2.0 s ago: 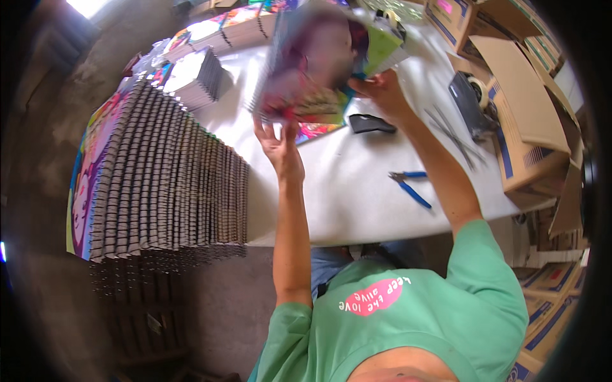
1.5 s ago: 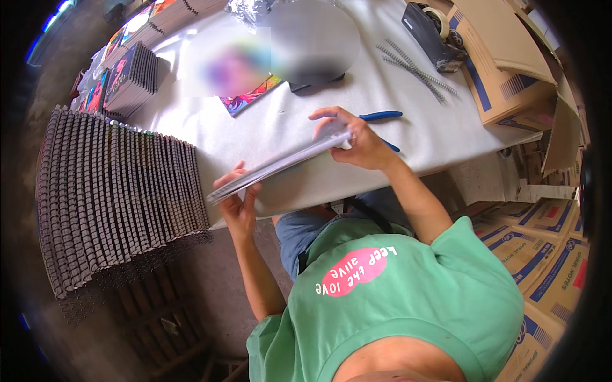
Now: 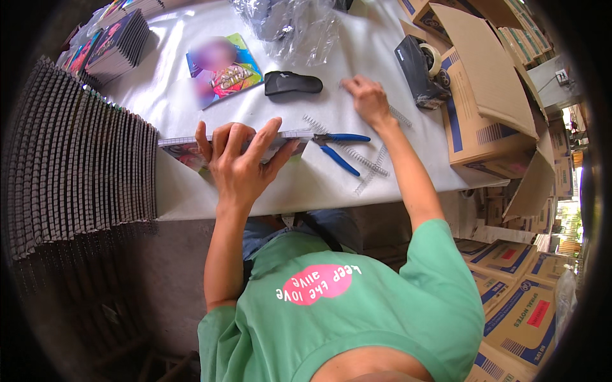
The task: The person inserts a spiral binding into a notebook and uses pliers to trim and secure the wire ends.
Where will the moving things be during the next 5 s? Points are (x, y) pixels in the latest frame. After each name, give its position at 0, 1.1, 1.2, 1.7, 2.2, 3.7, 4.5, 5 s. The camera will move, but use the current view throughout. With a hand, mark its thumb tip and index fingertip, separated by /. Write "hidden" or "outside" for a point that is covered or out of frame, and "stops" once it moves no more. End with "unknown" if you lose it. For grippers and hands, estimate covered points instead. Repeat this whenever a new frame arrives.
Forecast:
colorful illustrated notebook: (234, 151) (231, 156) (231, 158) (232, 155) (225, 165) (213, 160) (235, 165) (246, 165)
black rubber pad: (293, 84) (293, 84) (293, 84) (293, 84) (287, 84) (300, 171) (257, 113) (269, 124)
black spiral wire coil: (382, 105) (340, 147) (340, 149) (340, 144) (323, 171) (349, 178) (294, 156) (267, 155)
left hand: (289, 143)/(278, 121) (291, 151)/(279, 138) (291, 151)/(280, 140) (290, 148)/(266, 138) (283, 170)/(254, 169) (296, 166)/(225, 121) (255, 168)/(203, 158) (245, 160)/(184, 147)
right hand: (354, 90)/(344, 82) (335, 141)/(312, 135) (333, 145)/(311, 137) (323, 142)/(316, 126) (296, 89)/(286, 75) (296, 146)/(284, 145) (263, 112)/(257, 106) (247, 129)/(232, 126)

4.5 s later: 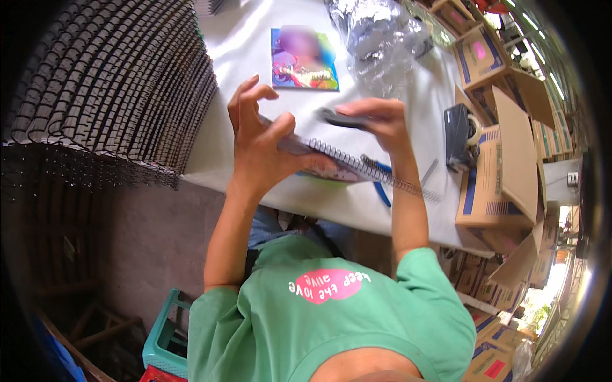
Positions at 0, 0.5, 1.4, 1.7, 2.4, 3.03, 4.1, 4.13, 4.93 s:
colorful illustrated notebook: (311, 156) (320, 161) (317, 167) (303, 137) (293, 114) (292, 116) (309, 103) (304, 99) hidden
blue-handled pliers: (380, 177) (380, 177) (380, 177) (380, 177) (380, 177) (380, 177) (326, 190) (324, 187) (350, 174)
black rubber pad: (344, 119) (368, 135) (321, 90) (409, 120) stops
black spiral wire coil: (373, 172) (360, 163) (317, 166) (293, 115) (284, 92) (296, 97) (302, 94) (298, 90) (204, 34)
black spiral wire coil: (402, 188) (402, 188) (402, 188) (402, 188) (391, 179) (418, 162) stops
black spiral wire coil: (427, 174) (427, 174) (427, 174) (427, 174) (394, 189) (423, 163) stops
left hand: (325, 167)/(284, 135) (317, 155)/(266, 115) (271, 122)/(249, 113) (236, 120)/(233, 117) (245, 130)/(237, 116) (259, 138)/(243, 129) (280, 137)/(265, 121) (276, 134)/(255, 116) unknown
right hand: (349, 121)/(347, 113) (341, 130)/(335, 121) (332, 100)/(318, 89) (421, 166)/(410, 151) (391, 185)/(393, 180) (397, 167)/(408, 147) (322, 203)/(307, 165) (322, 199)/(314, 164) unknown

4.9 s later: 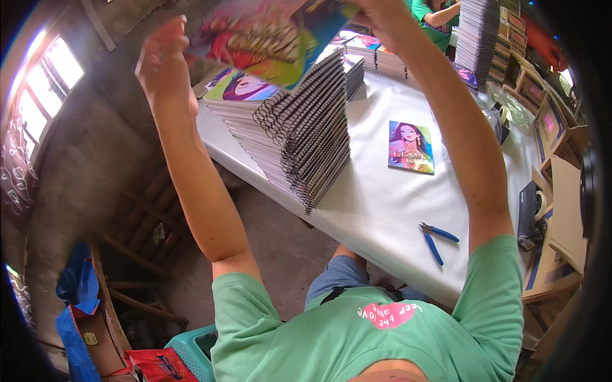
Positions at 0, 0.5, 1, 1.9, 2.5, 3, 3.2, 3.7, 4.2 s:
colorful illustrated notebook: (268, 38) (263, 69) (263, 69) (263, 69) (263, 69) (263, 69) hidden hidden hidden
colorful illustrated notebook: (410, 147) (410, 147) (407, 146) (404, 137) (424, 208) (410, 224) (409, 222) (417, 214) (416, 212)
black spiral wire coil: (355, 120) (295, 73) (295, 73) (295, 73) (295, 73) hidden hidden hidden hidden
black spiral wire coil: (490, 237) (490, 237) (490, 237) (490, 237) (490, 237) (490, 237) (490, 237) (492, 234) (476, 235)
left hand: (188, 36)/(184, 23) (181, 105)/(184, 95) (400, 153)/(378, 140) (391, 143)/(386, 141) (414, 206)/(419, 199) (403, 220)/(385, 185) (404, 212)/(384, 182) (438, 229)/(443, 218) (443, 230)/(443, 218)
right hand: (339, 1)/outside (349, 39)/(351, 35) (414, 147)/(436, 140) (421, 141)/(423, 140) (452, 247)/(471, 221) (423, 240)/(428, 233) (420, 244)/(424, 237) (479, 229)/(479, 218) (468, 234)/(465, 223)

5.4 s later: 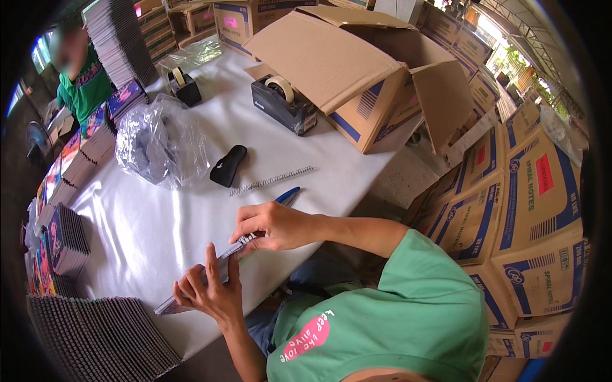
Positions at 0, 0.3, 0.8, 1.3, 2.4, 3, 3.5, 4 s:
black rubber pad: (229, 165) (229, 165) (229, 165) (229, 165) (229, 165) (228, 146) (235, 218) (267, 230)
black spiral wire coil: (256, 235) (253, 235) (258, 221) (257, 221) (265, 226) (279, 229) (268, 241) (255, 245)
left hand: (231, 255)/(210, 248) (234, 251)/(217, 255) (238, 244)/(220, 247) (243, 239)/(223, 252) (246, 240)/(222, 249) (249, 247)/(224, 261) (246, 249)/(217, 257) (247, 251)/(191, 249)
right hand: (250, 252)/(241, 241) (248, 245)/(238, 240) (259, 234)/(245, 226) (254, 232)/(246, 223) (265, 227)/(246, 231) (245, 150)/(227, 148) (248, 226)/(237, 226) (238, 227)/(225, 233)

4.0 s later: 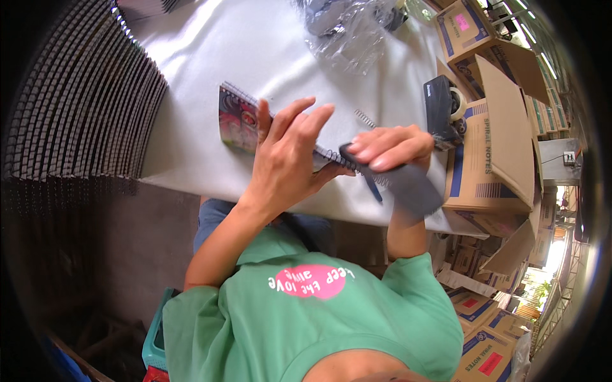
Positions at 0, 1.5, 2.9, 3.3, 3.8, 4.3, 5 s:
colorful illustrated notebook: (279, 132) (293, 148) (286, 100) (284, 101) (290, 114) hidden hidden
blue-handled pliers: (373, 185) hidden (300, 164) (292, 177) (381, 157) hidden hidden
black rubber pad: (397, 179) (341, 108) (273, 86) stops
black spiral wire coil: (375, 177) (331, 144) (294, 83) (291, 82) (302, 49) outside hidden
left hand: (341, 167)/(320, 108) (285, 138)/(224, 99) (252, 128)/(244, 103) (238, 137)/(245, 112) (160, 127)/(150, 90) unknown
right hand: (363, 144)/(356, 135) (304, 106)/(288, 94) (299, 187)/(305, 146) (289, 199)/(277, 162) (355, 172)/(373, 136) unknown

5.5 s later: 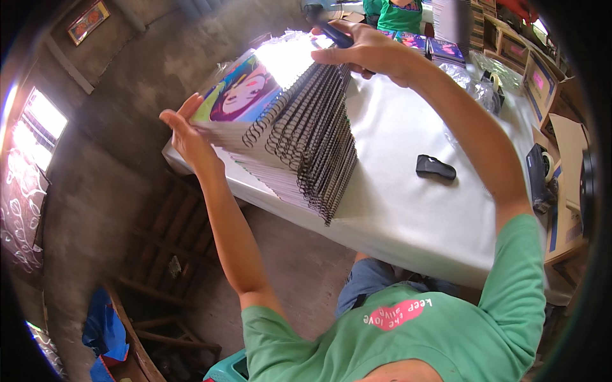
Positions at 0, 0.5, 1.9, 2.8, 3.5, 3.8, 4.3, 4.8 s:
blue-handled pliers: (332, 32) (370, 55) (386, 225) (335, 234) (329, 235) (335, 235) (335, 233) (330, 232)
left hand: (166, 108)/(199, 99) (184, 165)/(188, 147) (311, 238)/(298, 228) (306, 230)/(306, 227) stops
right hand: (312, 63)/(323, 34) (356, 68)/(351, 60) (381, 231)/(378, 213) (343, 242)/(340, 227) (339, 239)/(340, 232) (345, 245)/(345, 232) (349, 237)/(342, 224) (342, 236)/(336, 223)

